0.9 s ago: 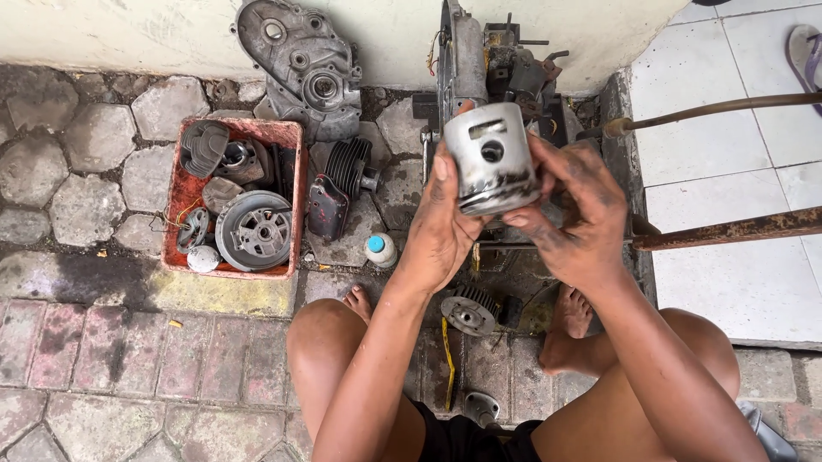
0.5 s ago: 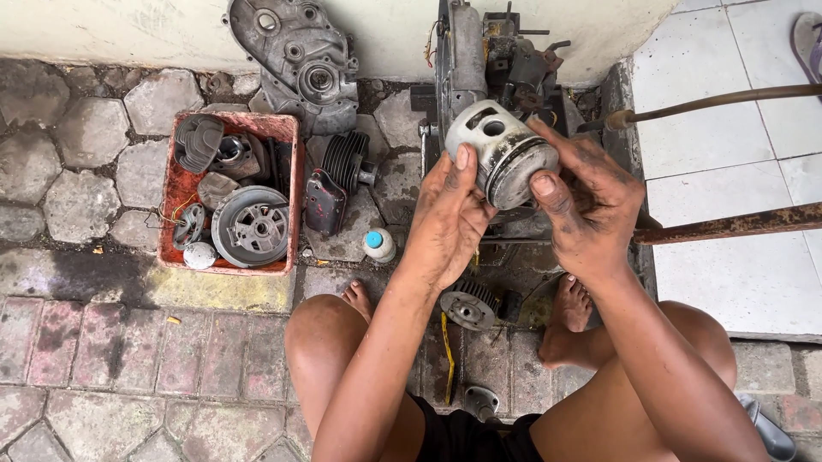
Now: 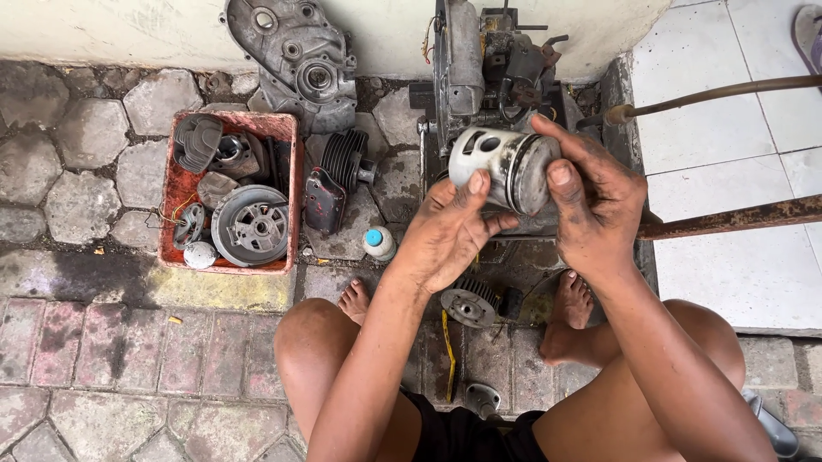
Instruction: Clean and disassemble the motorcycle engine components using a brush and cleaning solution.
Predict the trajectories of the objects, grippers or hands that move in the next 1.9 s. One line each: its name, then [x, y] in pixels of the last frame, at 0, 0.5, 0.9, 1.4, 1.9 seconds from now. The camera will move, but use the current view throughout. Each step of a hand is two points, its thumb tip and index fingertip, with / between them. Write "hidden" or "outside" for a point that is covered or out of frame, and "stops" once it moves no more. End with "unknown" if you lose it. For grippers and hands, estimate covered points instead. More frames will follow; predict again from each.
silver metal piston: [503, 168] [485, 194] [483, 192] [439, 210] [323, 221]
left hand: [478, 185]/[497, 177] [442, 157]/[507, 155] [446, 172]/[494, 149] [476, 248]/[459, 179] [358, 225]/[321, 195]
right hand: [551, 186]/[549, 136] [478, 249]/[530, 186] [469, 254]/[525, 170] [477, 215]/[469, 184] [359, 221]/[344, 208]

